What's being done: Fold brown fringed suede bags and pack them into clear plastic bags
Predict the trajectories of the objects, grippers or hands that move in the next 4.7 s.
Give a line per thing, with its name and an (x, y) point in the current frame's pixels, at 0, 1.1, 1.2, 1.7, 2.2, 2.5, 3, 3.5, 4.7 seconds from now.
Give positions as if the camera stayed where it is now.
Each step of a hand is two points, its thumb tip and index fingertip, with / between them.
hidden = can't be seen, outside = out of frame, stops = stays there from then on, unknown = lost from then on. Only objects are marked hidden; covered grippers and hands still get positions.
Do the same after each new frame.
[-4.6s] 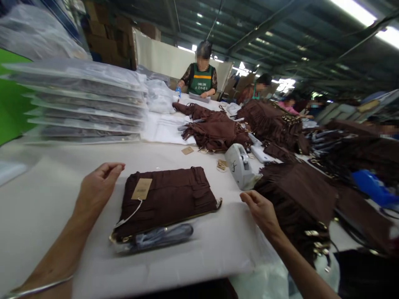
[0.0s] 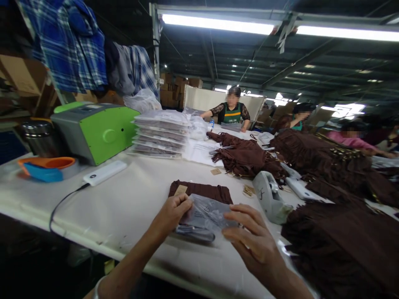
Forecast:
small translucent plastic packet: (209, 213) (195, 201) (196, 205) stops
left hand: (194, 199)/(188, 212) (191, 186)/(192, 178) (195, 199)/(196, 183) (192, 171)/(191, 162) (197, 160)/(199, 162) (196, 156)/(196, 158) (199, 162)/(199, 163) (203, 158)/(202, 159) (202, 152)/(202, 153)
right hand: (233, 231)/(225, 233) (203, 209)/(200, 189) (200, 221)/(198, 195) (216, 197)/(215, 182) (218, 177)/(214, 175) (209, 163)/(206, 162) (210, 164)/(208, 166) (209, 160)/(210, 160) (215, 153)/(215, 156)

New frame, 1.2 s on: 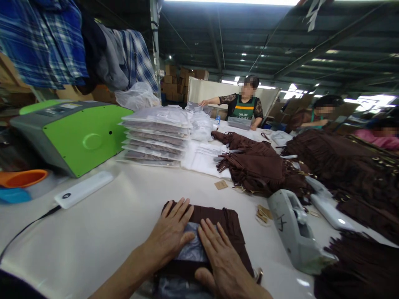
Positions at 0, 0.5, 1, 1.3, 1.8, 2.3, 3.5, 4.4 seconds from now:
clear plastic packing bag with printed text: hidden hidden (203, 157) (203, 157) (203, 160) (205, 158) (208, 166) (204, 178)
left hand: (193, 234)/(195, 209) (190, 191)/(190, 177) (198, 170)/(201, 172) (198, 164)/(198, 166) (201, 171)/(202, 172) (206, 167)/(205, 168) (204, 162)/(205, 163) (170, 168)/(171, 170)
right hand: (198, 274)/(196, 231) (222, 229)/(220, 206) (224, 198)/(219, 193) (213, 173)/(210, 172) (215, 175)/(211, 176) (214, 169)/(215, 169) (221, 164)/(221, 167) (241, 189)/(240, 183)

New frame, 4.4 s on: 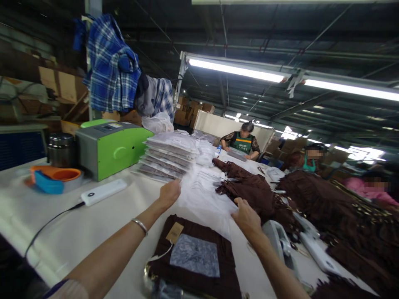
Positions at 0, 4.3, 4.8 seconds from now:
right hand: (236, 212)/(235, 206) (219, 226)/(217, 222) (215, 256)/(216, 235)

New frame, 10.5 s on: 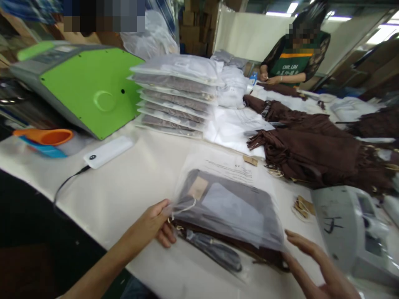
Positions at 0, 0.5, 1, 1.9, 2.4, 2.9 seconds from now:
folded brown suede bag with strap: hidden (224, 234) (225, 229) (228, 211) (224, 200) hidden

